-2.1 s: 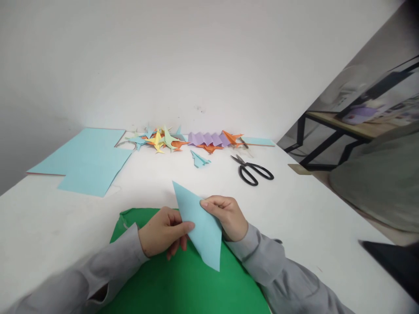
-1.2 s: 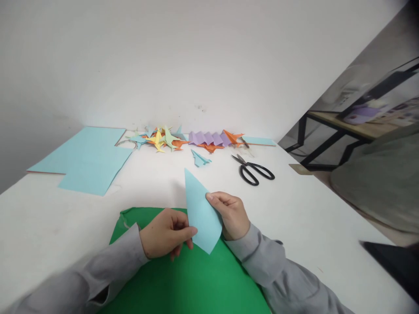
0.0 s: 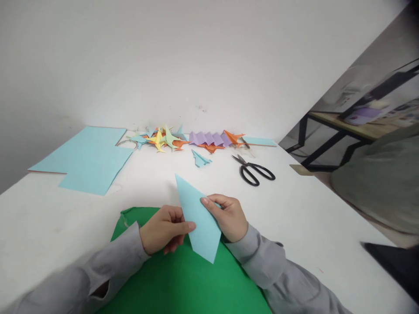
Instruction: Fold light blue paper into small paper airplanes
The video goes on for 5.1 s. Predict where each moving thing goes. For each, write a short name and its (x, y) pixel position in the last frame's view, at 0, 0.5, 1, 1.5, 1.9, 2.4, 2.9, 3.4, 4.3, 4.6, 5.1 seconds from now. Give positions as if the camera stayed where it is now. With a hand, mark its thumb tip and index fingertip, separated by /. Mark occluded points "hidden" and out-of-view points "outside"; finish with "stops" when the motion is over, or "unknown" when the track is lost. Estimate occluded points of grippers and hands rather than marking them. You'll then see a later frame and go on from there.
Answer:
folded light blue paper: (201, 222) (198, 231) (196, 232) (198, 233) (198, 235) (198, 234) (196, 232) (196, 232) (199, 226) stops
left hand: (197, 221)/(185, 233) (188, 207)/(177, 213) (181, 199)/(171, 209) (176, 191)/(166, 206) (171, 187)/(166, 206) (179, 194)/(170, 207) (160, 179)/(171, 207) (169, 183)/(170, 207) (183, 198)/(175, 216) (191, 211)/(178, 223) (189, 209)/(177, 227)
right hand: (201, 199)/(200, 206) (198, 205)/(197, 213) (196, 208)/(197, 216) (195, 209)/(196, 218) (195, 209)/(196, 220) (195, 208)/(197, 219) (195, 206)/(197, 217) (194, 209)/(195, 219) (199, 202)/(198, 210) stops

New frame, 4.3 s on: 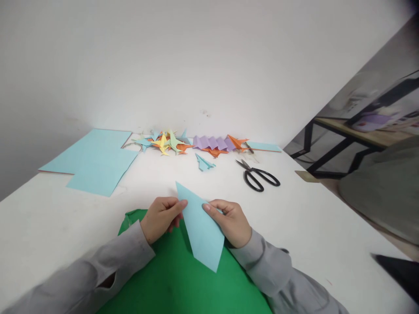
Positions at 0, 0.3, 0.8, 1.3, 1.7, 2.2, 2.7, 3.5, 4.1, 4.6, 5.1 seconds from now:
folded light blue paper: (202, 229) (203, 228) (202, 226) (202, 217) (201, 219) (203, 210) (204, 210) (192, 203) (191, 202) (198, 197) (201, 196)
left hand: (187, 201)/(179, 218) (195, 214)/(182, 225) (193, 212)/(180, 229) (194, 218)/(181, 229) (195, 220)/(180, 232) (194, 218)/(179, 225) (195, 222)/(179, 231) (197, 221)/(190, 225) (194, 220)/(187, 232) (185, 203)/(179, 214) (172, 188)/(167, 198)
right hand: (202, 204)/(201, 213) (203, 205)/(202, 213) (204, 203)/(202, 211) (207, 200)/(205, 207) (207, 200)/(205, 208) (212, 196)/(208, 202) (212, 196)/(209, 203) (195, 223)/(195, 229) (194, 225)/(200, 235) (199, 220)/(210, 236) (202, 218)/(213, 234)

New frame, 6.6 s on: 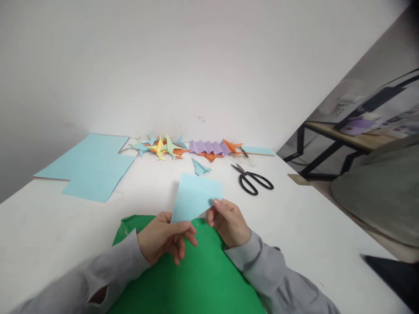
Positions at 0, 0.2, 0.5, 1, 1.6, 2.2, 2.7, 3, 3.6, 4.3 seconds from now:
folded light blue paper: (194, 196) (201, 200) (202, 204) (200, 204) (197, 203) (203, 203) (202, 209) (200, 208) (203, 203) (213, 191)
left hand: (194, 223)/(196, 234) (198, 227)/(198, 244) (198, 232)/(196, 248) (197, 232)/(194, 249) (195, 232)/(192, 249) (199, 234)/(201, 246) (201, 235)/(199, 245) (200, 235)/(196, 245) (194, 232)/(192, 238) (190, 225)/(189, 233)
right hand: (210, 201)/(212, 219) (191, 230)/(196, 236) (192, 229)/(199, 234) (202, 219)/(220, 235) (222, 202)/(234, 214) (193, 230)/(200, 245) (191, 227)/(200, 247) (191, 228)/(198, 242) (195, 219)/(211, 241) (214, 198)/(225, 217)

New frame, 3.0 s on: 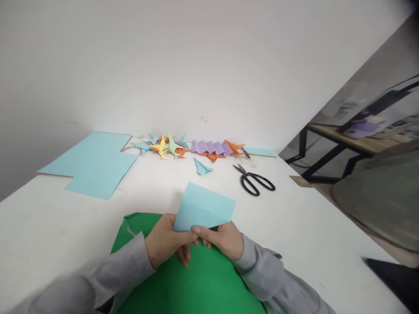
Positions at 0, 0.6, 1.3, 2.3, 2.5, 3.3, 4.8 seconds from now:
folded light blue paper: (202, 208) (205, 203) (215, 191) (190, 210) (189, 210) (201, 202) (192, 217)
left hand: (202, 233)/(198, 243) (196, 231)/(194, 236) (192, 224)/(191, 231) (199, 235)/(193, 243) (200, 233)/(193, 242) (198, 225)/(179, 240) (183, 207)/(186, 202)
right hand: (193, 227)/(199, 240) (197, 218)/(212, 240) (216, 198)/(226, 216) (206, 210)/(215, 219) (210, 206)/(221, 217) (225, 190)/(229, 207) (207, 206)/(207, 207)

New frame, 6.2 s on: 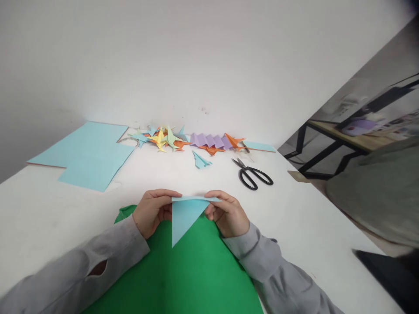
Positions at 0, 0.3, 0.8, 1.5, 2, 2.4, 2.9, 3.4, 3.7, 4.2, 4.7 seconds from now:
folded light blue paper: (187, 214) (187, 217) (187, 220) (186, 231) (183, 238) (185, 242) (188, 231) (194, 226) (187, 229) (185, 231) (182, 226)
left hand: (177, 199)/(181, 196) (175, 196)/(180, 201) (186, 208)/(184, 196) (187, 210)/(188, 214) (187, 215)/(189, 219) (187, 219)/(188, 226) (184, 211)/(181, 215) (179, 202)/(177, 206) (189, 208)/(187, 214) (190, 212)/(189, 221) (184, 206)/(183, 211)
right hand: (210, 202)/(205, 196) (214, 198)/(207, 201) (198, 204)/(198, 203) (193, 212)/(194, 207) (190, 215)/(188, 219) (190, 219)/(189, 224) (195, 212)/(196, 217) (200, 208)/(201, 213) (195, 210)/(196, 215) (192, 212)/(192, 217) (200, 212)/(201, 217)

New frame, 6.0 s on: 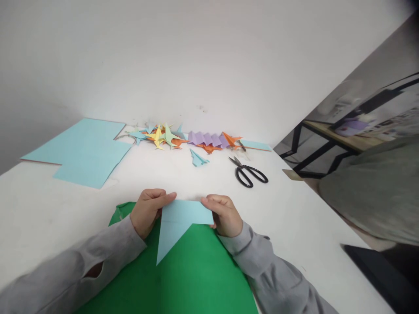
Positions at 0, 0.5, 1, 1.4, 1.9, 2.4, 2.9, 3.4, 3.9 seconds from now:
folded light blue paper: (179, 221) (184, 233) (173, 239) (174, 240) (190, 225) (187, 224) (180, 231) (172, 222) (174, 219)
left hand: (176, 192)/(157, 208) (188, 209)/(189, 208) (185, 216)/(184, 221) (182, 217)/(180, 224) (176, 204)/(176, 211) (178, 196)/(178, 206) (184, 211)/(178, 217) (175, 200)/(171, 204) (177, 199)/(173, 203)
right hand: (202, 196)/(211, 215) (201, 208)/(210, 223) (186, 217)/(189, 222) (187, 216)/(190, 222) (202, 201)/(205, 206) (201, 200)/(205, 206) (191, 212)/(194, 217) (203, 208)/(204, 212) (192, 216)/(191, 201)

